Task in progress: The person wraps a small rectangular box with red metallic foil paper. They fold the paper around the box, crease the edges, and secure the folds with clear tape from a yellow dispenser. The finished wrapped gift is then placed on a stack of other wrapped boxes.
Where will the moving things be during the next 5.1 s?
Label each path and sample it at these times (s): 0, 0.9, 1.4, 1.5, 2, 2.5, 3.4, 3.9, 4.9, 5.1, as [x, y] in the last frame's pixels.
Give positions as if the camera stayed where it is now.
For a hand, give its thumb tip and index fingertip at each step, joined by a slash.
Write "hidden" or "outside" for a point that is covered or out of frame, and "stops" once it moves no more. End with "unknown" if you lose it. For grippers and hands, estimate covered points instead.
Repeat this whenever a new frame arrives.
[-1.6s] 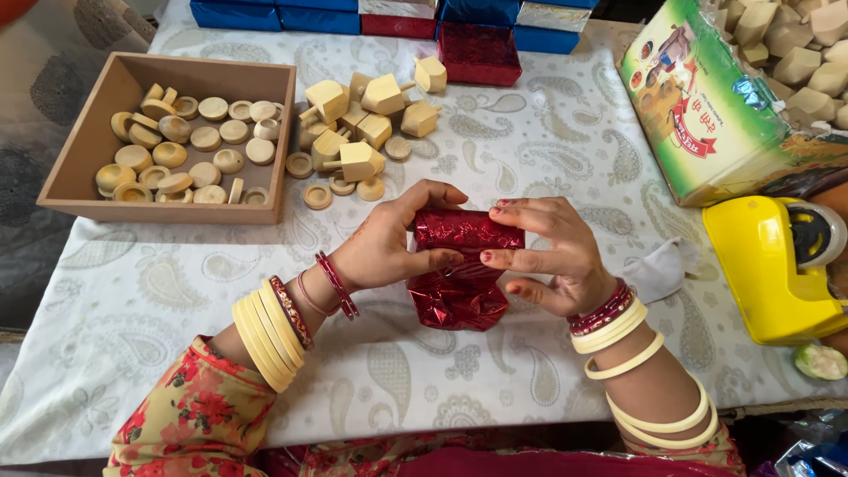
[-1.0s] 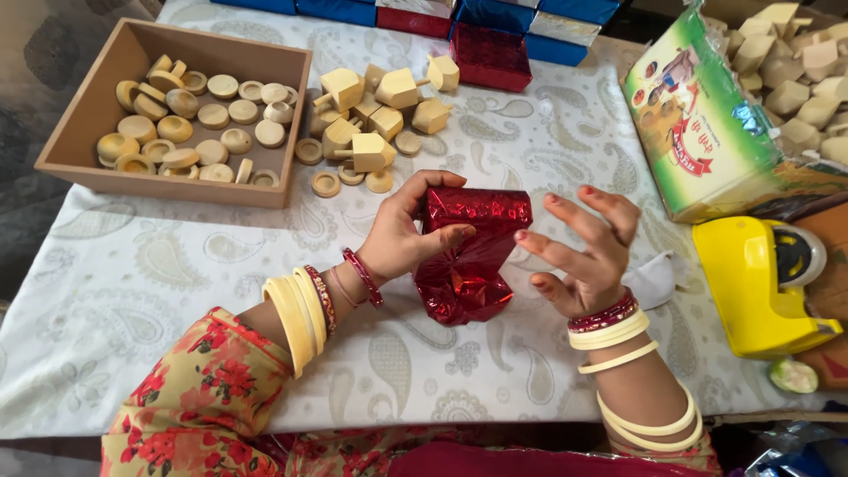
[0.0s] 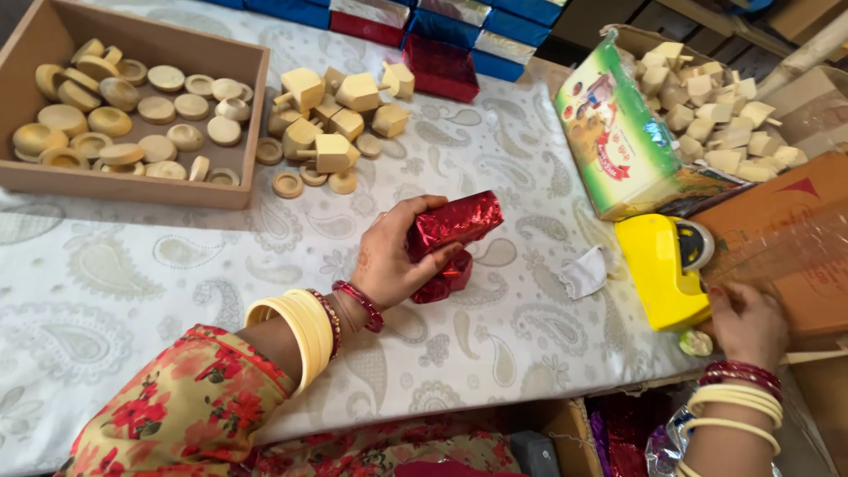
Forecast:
small box in red metallic foil: [450, 236] [450, 194] [442, 192] [442, 191] [452, 215] [453, 226] [467, 225] [460, 229] [450, 233] [449, 234]
piece of clear tape: hidden hidden hidden hidden hidden [537, 172] [534, 161] [533, 154] hidden hidden
left hand: [451, 249]/[435, 198] [444, 222]/[412, 184] [440, 226]/[405, 192] [437, 229]/[404, 193] [444, 226]/[427, 183] [438, 215]/[419, 169] [462, 222]/[434, 162] [453, 219]/[427, 155] [401, 169]/[411, 156] [412, 196]/[424, 184]
right hand: [715, 290]/[728, 290] [718, 273]/[720, 278] [731, 311]/[758, 294] [726, 315]/[754, 300] [697, 318]/[721, 303] [514, 242]/[531, 180] [513, 191]/[482, 170] [534, 206]/[532, 197] [469, 219]/[452, 198] [471, 221]/[455, 200]

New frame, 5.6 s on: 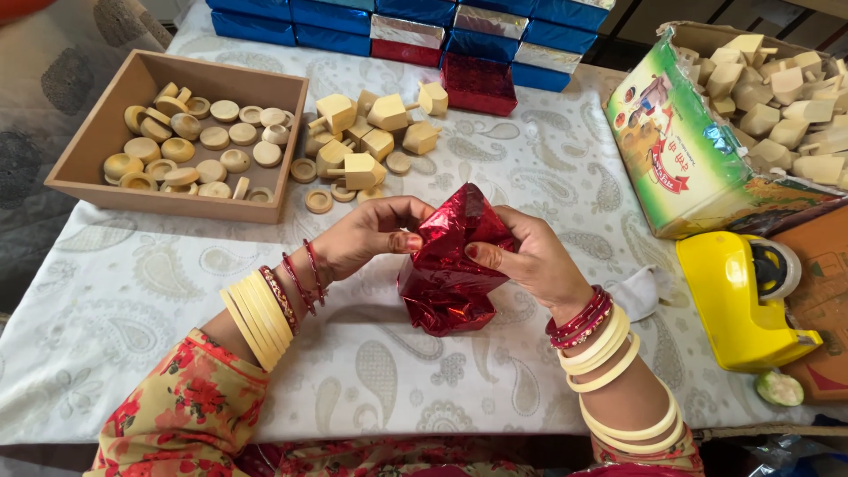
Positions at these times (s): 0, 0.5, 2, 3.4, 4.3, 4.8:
left hand: [419, 245]/[436, 225] [446, 246]/[451, 227] [458, 279]/[456, 243] [444, 249]/[441, 214] [431, 259]/[456, 239] [428, 260]/[459, 231]
right hand: [472, 249]/[463, 228] [472, 248]/[464, 229] [494, 259]/[500, 249] [489, 289]/[487, 292] [504, 264]/[493, 270] [470, 269]/[481, 268]

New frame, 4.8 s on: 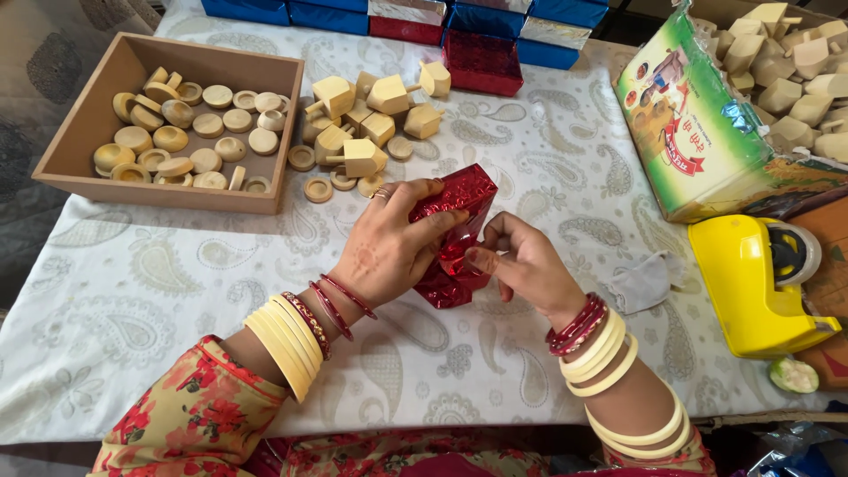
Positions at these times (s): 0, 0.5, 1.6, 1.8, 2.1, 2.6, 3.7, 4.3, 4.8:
small box in red metallic foil: [453, 225] [457, 228] [455, 236] [441, 201] [453, 232] [458, 226] [479, 257] [479, 237] [486, 200]
left hand: [429, 244]/[461, 213] [434, 243]/[468, 212] [427, 270]/[430, 202] [417, 219]/[396, 142] [457, 258]/[442, 172] [398, 217]/[396, 150] [468, 289]/[465, 232] [465, 259]/[464, 214] [476, 156]/[472, 150]
right hand: [473, 252]/[484, 251] [472, 237]/[498, 250] [481, 245]/[486, 193] [514, 219]/[535, 171] [465, 261]/[490, 195] [479, 247]/[495, 167] [516, 250]/[507, 226] [587, 231]/[574, 179] [507, 217]/[518, 165]

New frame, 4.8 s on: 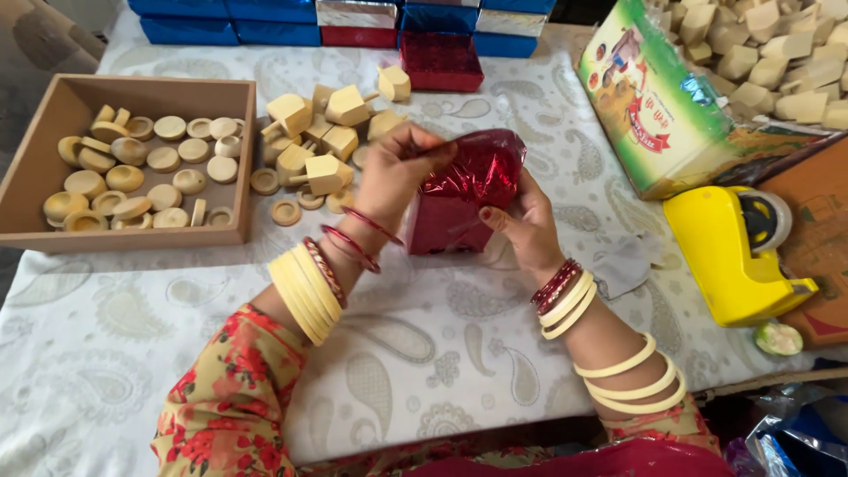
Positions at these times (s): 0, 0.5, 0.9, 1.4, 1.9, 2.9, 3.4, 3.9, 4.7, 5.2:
small box in red metallic foil: [461, 196] [490, 200] [504, 213] [490, 221] [485, 219] [485, 223] [488, 218] [483, 224] [488, 218] [482, 216]
left hand: [446, 152]/[441, 147] [482, 227]/[495, 177] [482, 194]/[517, 169] [482, 219]/[463, 115] [479, 171]/[466, 151] [456, 215]/[465, 202] [486, 222]/[484, 197] [482, 216]/[484, 194] stops
right hand: [483, 212]/[490, 157] [526, 227]/[509, 143] [494, 231]/[511, 156] [511, 217]/[523, 162] [504, 222]/[516, 163] [506, 220]/[514, 163] [517, 207]/[529, 159] [561, 198]/[535, 165] [585, 167]/[578, 164] [528, 197]/[497, 175]

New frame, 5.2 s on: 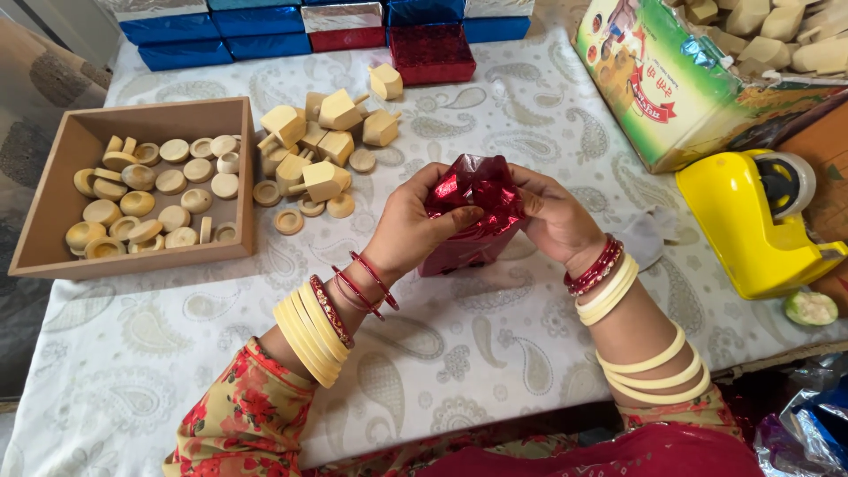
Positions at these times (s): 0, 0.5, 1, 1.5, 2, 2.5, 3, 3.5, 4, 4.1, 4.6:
left hand: [476, 213]/[469, 188] [468, 212]/[457, 172] [479, 219]/[459, 173] [473, 215]/[462, 165] [468, 214]/[467, 159] [463, 212]/[453, 156] [461, 212]/[459, 159] [467, 212]/[461, 159] [426, 216]/[431, 156] [433, 223]/[437, 173] [449, 218]/[456, 192]
right hand: [517, 190]/[485, 170] [489, 211]/[476, 183] [493, 191]/[475, 196] [500, 210]/[499, 192] [502, 196]/[483, 176] [556, 179]/[551, 167] [486, 227]/[465, 186] [479, 232]/[462, 194] [473, 227]/[456, 190] [468, 225]/[462, 200] [468, 223]/[463, 199]

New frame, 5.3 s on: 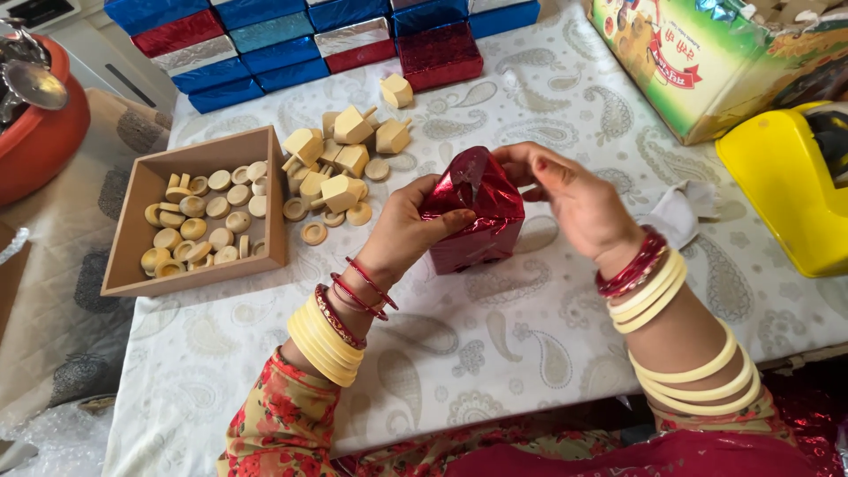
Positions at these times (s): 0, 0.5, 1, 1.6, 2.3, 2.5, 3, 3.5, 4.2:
small box in red metallic foil: [474, 215] [475, 221] [471, 228] [474, 227] [467, 213] [468, 214] [468, 228] [456, 217] [442, 212]
left hand: [470, 216]/[469, 194] [467, 216]/[452, 204] [468, 214]/[463, 195] [461, 221]/[457, 207] [445, 204]/[434, 163] [445, 194]/[433, 174] [477, 234]/[438, 156] [428, 195]/[408, 155] [362, 181]/[395, 152]
right hand: [539, 159]/[494, 157] [504, 204]/[493, 184] [509, 224]/[488, 194] [507, 222]/[490, 189] [502, 212]/[488, 153] [501, 228]/[487, 141] [486, 213]/[477, 164] [483, 239]/[489, 226] [459, 238]/[457, 199]

